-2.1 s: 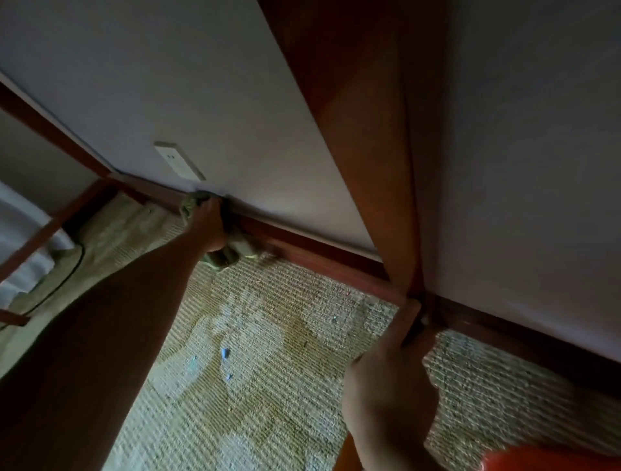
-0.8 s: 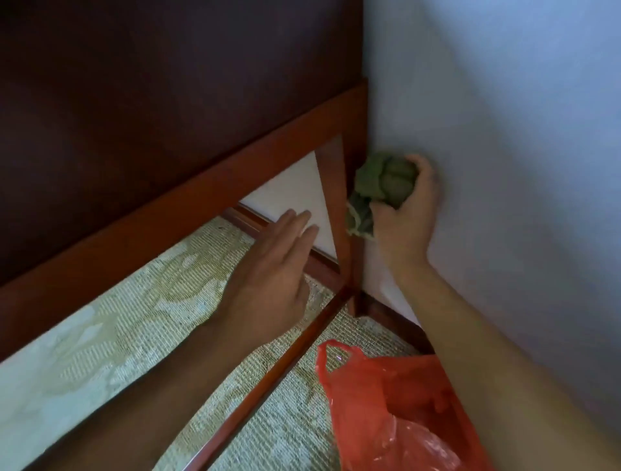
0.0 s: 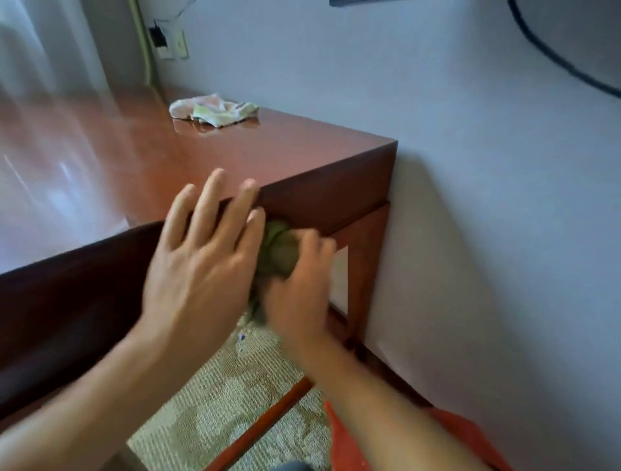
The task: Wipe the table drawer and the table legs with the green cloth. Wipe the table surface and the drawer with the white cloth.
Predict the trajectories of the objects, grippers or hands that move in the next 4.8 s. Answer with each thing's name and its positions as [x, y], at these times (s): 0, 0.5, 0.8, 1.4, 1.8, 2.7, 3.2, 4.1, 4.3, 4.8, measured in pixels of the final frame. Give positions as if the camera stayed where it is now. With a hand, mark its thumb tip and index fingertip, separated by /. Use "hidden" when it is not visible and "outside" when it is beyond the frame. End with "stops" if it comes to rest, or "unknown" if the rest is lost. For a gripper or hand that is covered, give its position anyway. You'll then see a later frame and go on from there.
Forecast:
green cloth: [275, 257] [356, 204] [298, 160] [177, 161] [87, 182] [23, 107] [11, 31] [26, 66] [38, 35] outside
left hand: [237, 252]/[245, 210] [198, 239]/[189, 195] [157, 220]/[184, 193] [51, 263]/[28, 234] outside outside/[11, 92] [6, 43]/outside [51, 79]/[69, 123] [59, 40]/[61, 45] outside
right hand: [259, 272]/[280, 243] [352, 186]/[369, 169] [273, 152]/[289, 124] [117, 152]/[151, 134] [69, 201]/[76, 150] [17, 113]/[87, 94] [22, 3]/[101, 38] outside/[23, 31] outside/[96, 30] outside

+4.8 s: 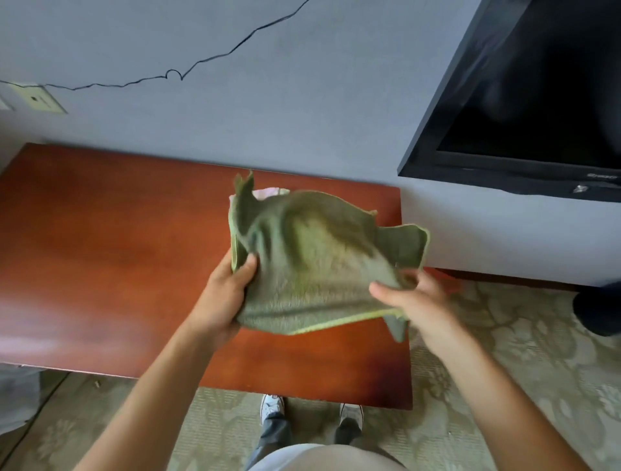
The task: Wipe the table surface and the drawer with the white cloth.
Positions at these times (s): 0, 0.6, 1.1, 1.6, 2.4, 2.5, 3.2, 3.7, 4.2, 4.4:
green cloth: [315, 260] [312, 331] [300, 353] [303, 329] [285, 300] [278, 308] [277, 306] [284, 312] [357, 209] [360, 204]
left hand: [257, 254]/[267, 243] [251, 390]/[250, 375] [216, 338]/[216, 340] [304, 406]/[321, 357] [224, 317]/[237, 312] [219, 307]/[227, 318] [260, 318]/[254, 302] [283, 301]/[270, 303] [348, 204]/[339, 198] [338, 211]/[334, 194]
right hand: [366, 288]/[385, 278] [373, 383]/[382, 396] [423, 360]/[421, 364] [366, 341]/[393, 304] [263, 311]/[275, 320] [279, 314]/[285, 322] [278, 309]/[284, 293] [284, 311]/[295, 309] [363, 203]/[375, 200] [364, 208]/[378, 194]

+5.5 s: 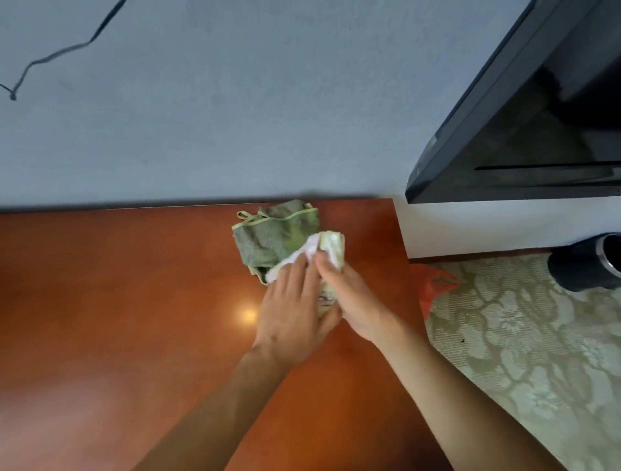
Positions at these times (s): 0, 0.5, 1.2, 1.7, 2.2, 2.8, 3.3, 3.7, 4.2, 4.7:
green cloth: [276, 237] [278, 232] [281, 236] [365, 224] [372, 228] stops
white floral cloth: [315, 260] [354, 271] [369, 349] [369, 346] [351, 321] [363, 343] [381, 420] outside outside [266, 432]
left hand: [337, 299]/[314, 255] [303, 261]/[295, 233] [304, 249]/[296, 217] [391, 234]/[382, 205] [283, 324]/[279, 292] [284, 343]/[280, 312] [284, 352]/[281, 320] [220, 440]/[215, 397] outside/[187, 451] [191, 443]/[193, 432]
right hand: [313, 254]/[302, 254] [314, 279]/[325, 247] [338, 358]/[350, 320] [335, 356]/[355, 319] [323, 315]/[343, 291] [337, 341]/[352, 312] [352, 402]/[374, 378] [345, 470]/[358, 430] outside [230, 441]/[240, 402]

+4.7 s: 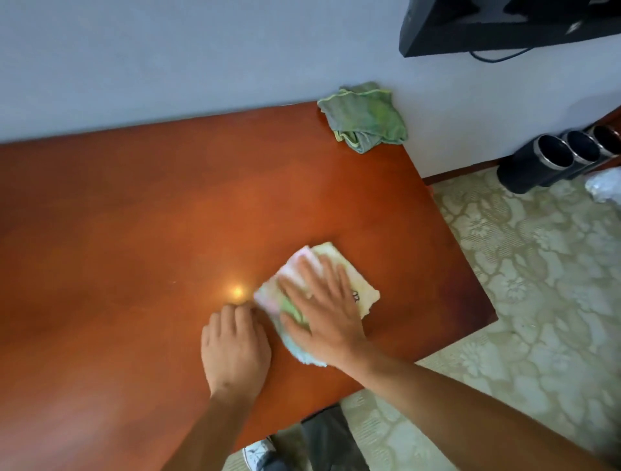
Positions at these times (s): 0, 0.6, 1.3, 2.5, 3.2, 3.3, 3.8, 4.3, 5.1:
white floral cloth: [315, 301] [269, 260] [284, 173] [247, 253] [280, 342] [334, 293] [346, 343] [288, 368] [254, 340]
left hand: [249, 323]/[247, 316] [248, 317]/[240, 308] [307, 263]/[282, 233] [220, 332]/[224, 310] [181, 334]/[176, 308] [217, 328]/[199, 290] [210, 332]/[199, 295] [197, 337]/[199, 302] [78, 451]/[13, 427]
right hand: [285, 314]/[283, 282] [255, 280]/[237, 256] [268, 182]/[257, 162] [237, 269]/[211, 260] [264, 361]/[242, 331] [309, 298]/[304, 267] [327, 342]/[326, 309] [271, 388]/[261, 346] [237, 342]/[226, 316]

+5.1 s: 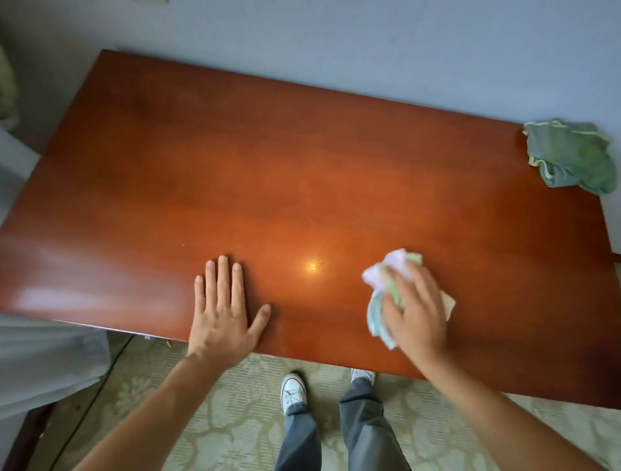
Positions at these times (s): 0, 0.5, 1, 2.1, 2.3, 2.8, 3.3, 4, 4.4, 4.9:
white floral cloth: [404, 296] [344, 277] [382, 228] [447, 135] [438, 150] [446, 167] [436, 174] [431, 152] [419, 210] [413, 242]
left hand: [260, 303]/[231, 266] [279, 287]/[265, 261] [347, 266]/[313, 239] [404, 189]/[393, 156] [405, 187]/[392, 157] [406, 187]/[391, 157] [374, 178]/[376, 163] [357, 177]/[358, 170] [342, 177]/[356, 169] [370, 188]/[371, 174]
right hand: [389, 291]/[387, 267] [338, 273]/[314, 266] [381, 231]/[361, 217] [429, 126]/[430, 119] [427, 147]/[420, 137] [435, 166]/[426, 157] [424, 174]/[414, 163] [418, 148]/[420, 135] [410, 204]/[408, 191] [401, 238]/[401, 219]

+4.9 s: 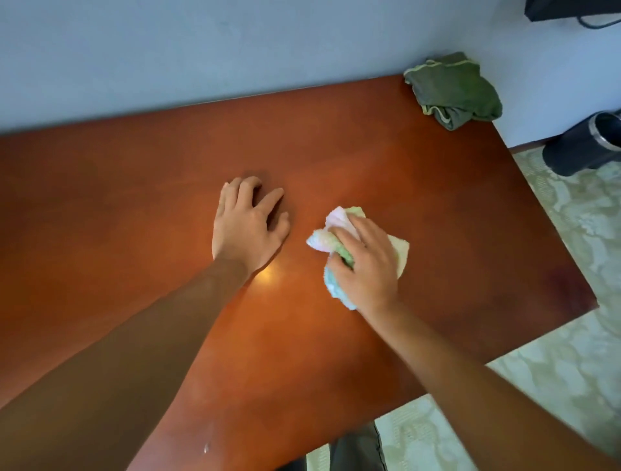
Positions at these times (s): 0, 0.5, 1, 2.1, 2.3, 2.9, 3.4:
white floral cloth: [353, 254] [353, 294] [338, 361] [289, 429] [318, 402] [232, 448] outside
left hand: [281, 213]/[275, 194] [298, 217]/[284, 186] [289, 291]/[270, 254] [178, 415]/[190, 365] [145, 468]/[142, 410] outside/[144, 413] outside/[88, 443]
right hand: [339, 255]/[330, 234] [335, 301]/[322, 279] [316, 370]/[306, 339] [268, 434]/[258, 415] [292, 395]/[305, 353] [201, 447]/[208, 401] outside

